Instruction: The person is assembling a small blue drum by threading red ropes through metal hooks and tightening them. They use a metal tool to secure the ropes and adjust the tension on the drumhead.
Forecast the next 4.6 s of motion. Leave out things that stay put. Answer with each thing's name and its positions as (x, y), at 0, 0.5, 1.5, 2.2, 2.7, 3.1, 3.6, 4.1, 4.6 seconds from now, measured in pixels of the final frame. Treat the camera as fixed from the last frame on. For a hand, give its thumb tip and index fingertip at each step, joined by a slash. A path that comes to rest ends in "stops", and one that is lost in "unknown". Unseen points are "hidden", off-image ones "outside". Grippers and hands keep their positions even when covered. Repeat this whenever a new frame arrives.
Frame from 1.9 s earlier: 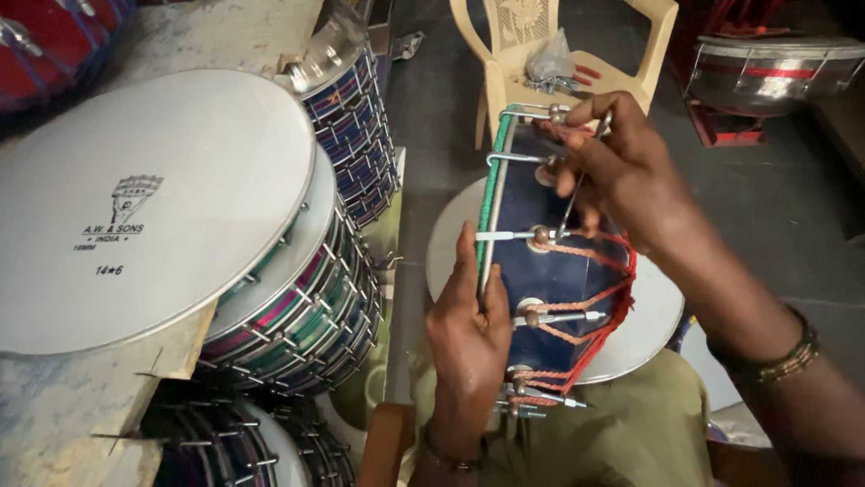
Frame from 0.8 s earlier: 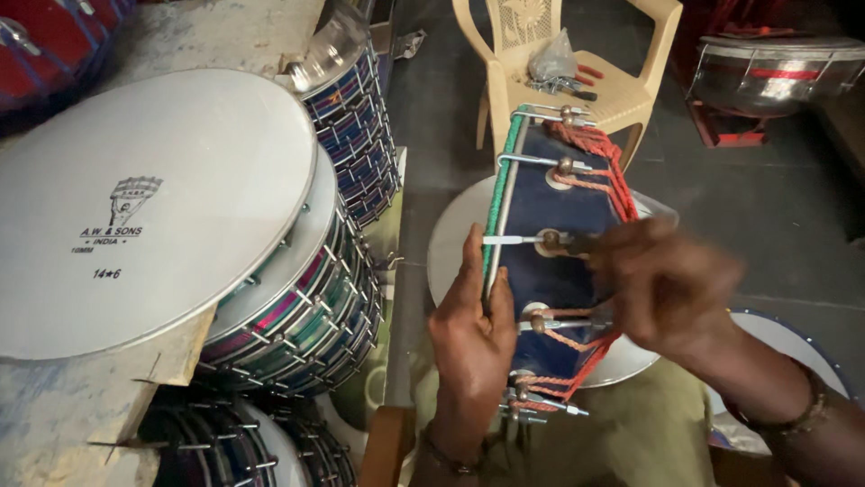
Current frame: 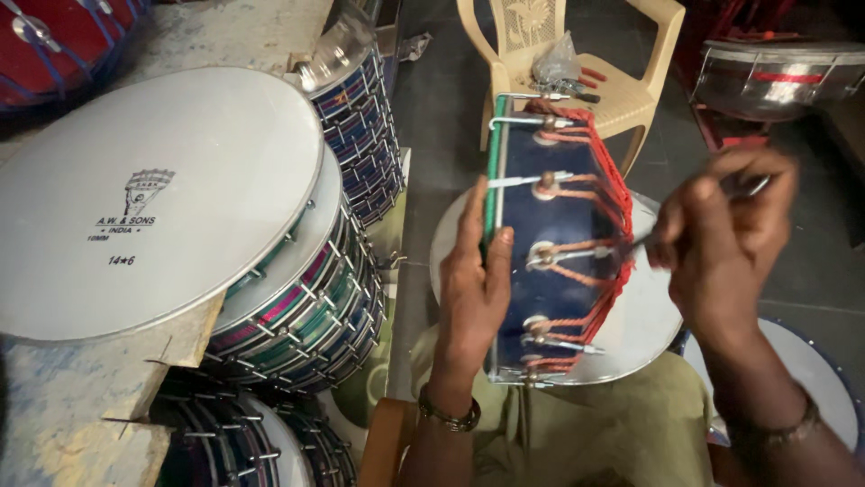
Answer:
small blue drum with red ropes: (554, 238) (563, 222) (560, 228) (556, 225) (558, 225) (555, 225) (556, 227) (556, 223) (550, 220)
metal wrench: (696, 214) (646, 260) (639, 261) hidden hidden hidden (630, 254) (633, 264) (598, 266)
left hand: (505, 228)/(477, 178) (524, 245)/(503, 201) (524, 235)/(523, 216) (539, 243)/(508, 223) (524, 232)/(508, 215) (538, 245)/(496, 196) (515, 236)/(518, 221) (510, 233)/(511, 218) (509, 238)/(492, 226)
right hand: (695, 181)/(710, 175) (631, 226)/(620, 213) (604, 246)/(602, 219) (597, 249)/(593, 231) (595, 256)/(583, 236) (600, 255)/(589, 233) (599, 254)/(597, 224) (659, 281)/(672, 271) (603, 286)/(596, 289)

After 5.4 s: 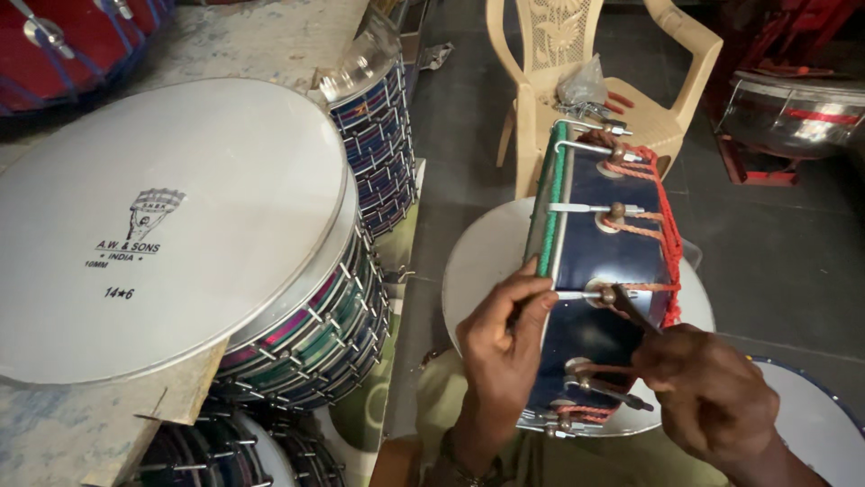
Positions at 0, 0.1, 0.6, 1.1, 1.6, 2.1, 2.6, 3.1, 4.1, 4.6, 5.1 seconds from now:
small blue drum with red ropes: (599, 276) (597, 275) (605, 272) (603, 282) (622, 279) (609, 276) (600, 276) (598, 278) stops
metal wrench: (654, 333) (658, 335) (671, 320) (660, 237) (668, 334) (724, 307) (682, 295) (680, 308) (656, 316) (648, 323) (649, 317)
left hand: (548, 295)/(545, 280) (540, 288)/(537, 275) (560, 303)/(529, 256) (541, 296)/(525, 254) (564, 309)/(547, 267) (548, 298)/(531, 257) (535, 300)/(518, 258) (540, 303)/(522, 260) stops
right hand: (659, 372)/(667, 366) (670, 367)/(687, 346) (674, 336)/(713, 318) (668, 205)/(680, 181) (674, 356)/(684, 367) (766, 294)/(793, 279) (701, 295)/(716, 273) (626, 305)/(623, 280) (614, 291)/(614, 272) (604, 299)/(607, 276) (601, 292)/(601, 272)

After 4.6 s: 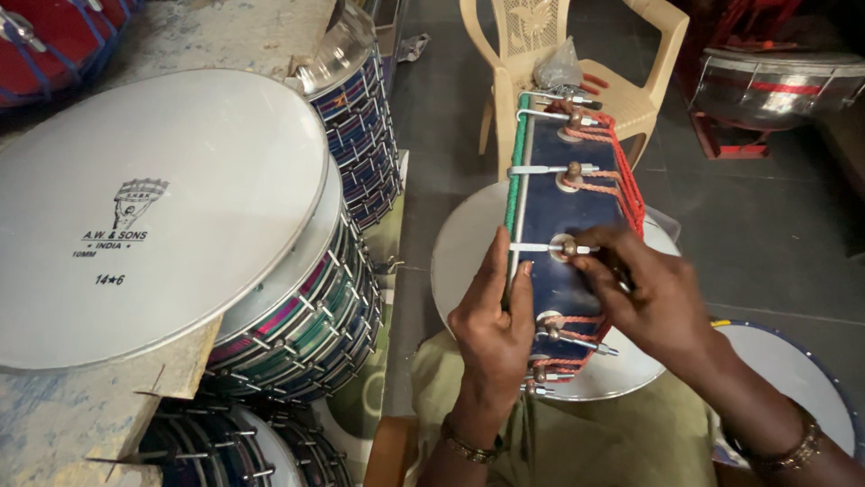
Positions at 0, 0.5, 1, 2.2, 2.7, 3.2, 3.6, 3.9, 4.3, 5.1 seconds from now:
metal wrench: (623, 281) (623, 275) (629, 270) (625, 287) (630, 278) (633, 270) (639, 278) (685, 300) (678, 365) hidden
left hand: (521, 268)/(500, 229) (521, 269)/(500, 229) (520, 267)/(500, 228) (521, 272)/(503, 233) (525, 270)/(504, 232) (525, 272)/(506, 233) (526, 271)/(507, 230) (529, 275)/(503, 231) (529, 325)/(499, 279) (525, 341)/(534, 313)
right hand: (582, 262)/(584, 240) (579, 255)/(578, 236) (585, 261)/(579, 233) (581, 266)/(582, 239) (582, 259)/(575, 240) (587, 257)/(579, 238) (589, 256)/(583, 234) (634, 281)/(637, 271) (635, 355)/(627, 342) (601, 348)/(603, 325)

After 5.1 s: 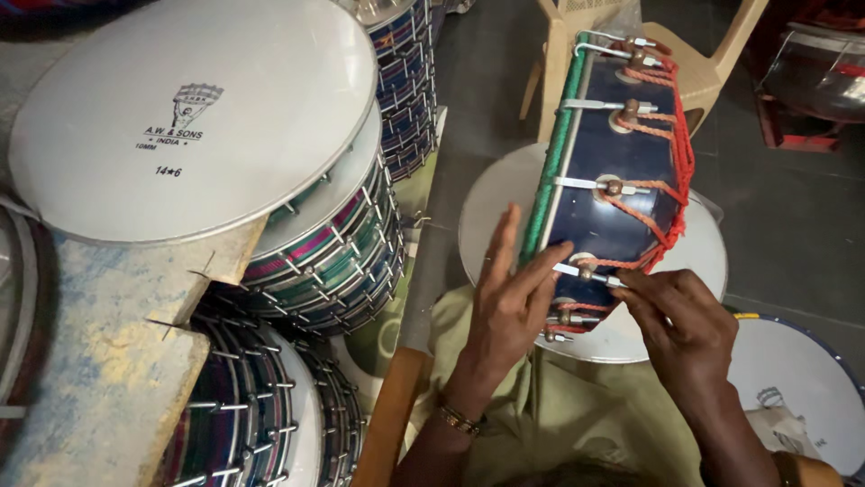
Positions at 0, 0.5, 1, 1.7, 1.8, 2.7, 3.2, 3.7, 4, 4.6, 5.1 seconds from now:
left hand: (548, 274)/(562, 246) (536, 269)/(538, 252) (541, 284)/(528, 245) (530, 265)/(523, 245) (530, 265)/(515, 244) (546, 263)/(533, 240) (545, 264)/(533, 241) stops
right hand: (622, 293)/(628, 270) (599, 297)/(610, 269) (592, 287)/(596, 264) (591, 287)/(593, 262) (588, 288)/(596, 265) (589, 291)/(600, 262) (587, 292)/(597, 268) (582, 292)/(592, 269) (591, 281)/(597, 262) (591, 281)/(595, 260) (616, 322)/(638, 312)

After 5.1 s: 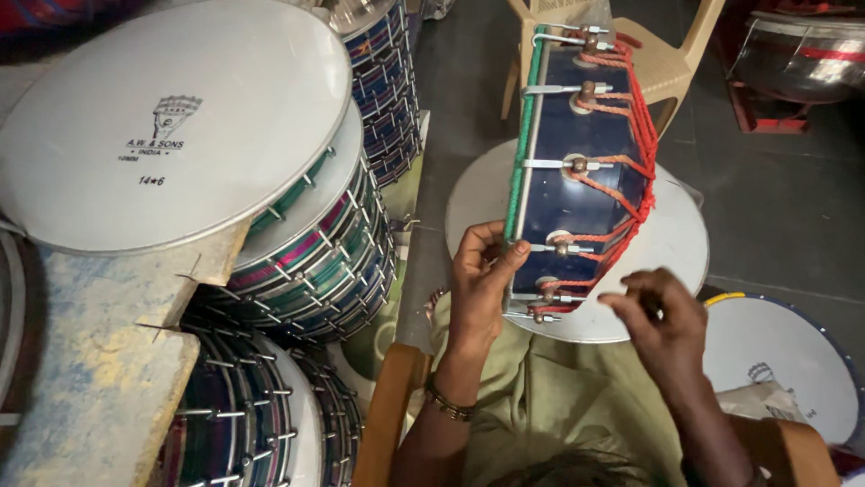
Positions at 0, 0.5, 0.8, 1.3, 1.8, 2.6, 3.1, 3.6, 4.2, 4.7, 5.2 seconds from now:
small blue drum with red ropes: (578, 173) (585, 172) (585, 170) (586, 167) (590, 169) (586, 166) (591, 184) (599, 221) (597, 205) (575, 188) (560, 175)
left hand: (523, 246)/(513, 228) (513, 255)/(510, 241) (510, 294)/(503, 279) (509, 289)/(498, 285) (516, 290)/(505, 281) (515, 285)/(501, 273) (532, 282)/(511, 264) (579, 231)/(561, 189) (579, 195)/(571, 153) (553, 153)/(540, 111) (542, 121)/(524, 68)
right hand: (602, 296)/(622, 285) (570, 306)/(577, 303) (565, 303)/(577, 297) (559, 304)/(565, 293) (560, 304)/(566, 288) (559, 297)/(563, 280) (577, 290)/(587, 278) (614, 224)/(623, 206) (628, 191)/(631, 171) (602, 138)/(605, 123) (585, 106)/(586, 91)

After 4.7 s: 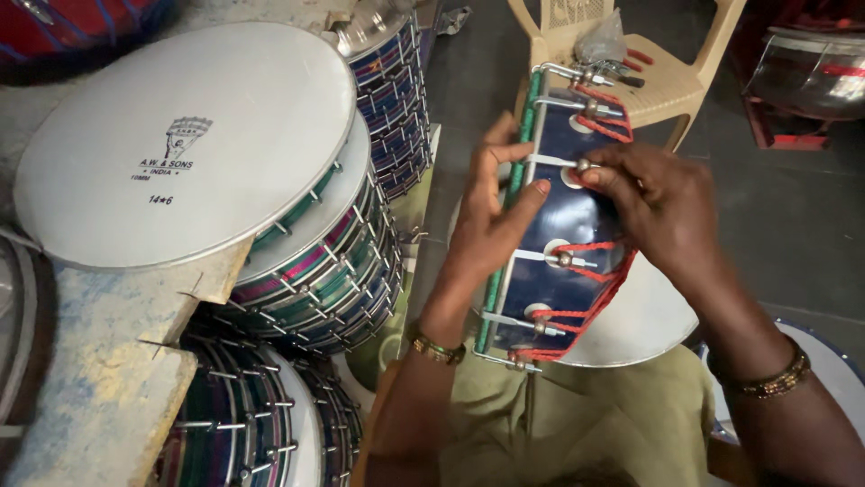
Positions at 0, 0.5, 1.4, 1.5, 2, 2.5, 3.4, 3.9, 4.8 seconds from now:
small blue drum with red ropes: (562, 219) (549, 205) (553, 193) (553, 194) (555, 184) stops
metal wrench: hidden hidden (638, 218) (637, 219) (646, 207) (654, 196) (657, 233) (659, 256) (619, 269)
left hand: (541, 185)/(528, 143) (531, 152)/(514, 99) (544, 210)/(502, 134) (546, 216)/(503, 139) (538, 219)/(511, 134) (544, 197)/(533, 114) (545, 182)/(530, 105) (537, 186)/(539, 122) (537, 185)/(544, 140)
right hand: (589, 172)/(592, 157) (573, 139)/(574, 124) (588, 198)/(584, 176) (588, 199)/(583, 181) (581, 201)/(582, 182) (605, 185)/(608, 160) (568, 246)/(569, 231) (742, 214)/(722, 212) (637, 290)/(668, 270)

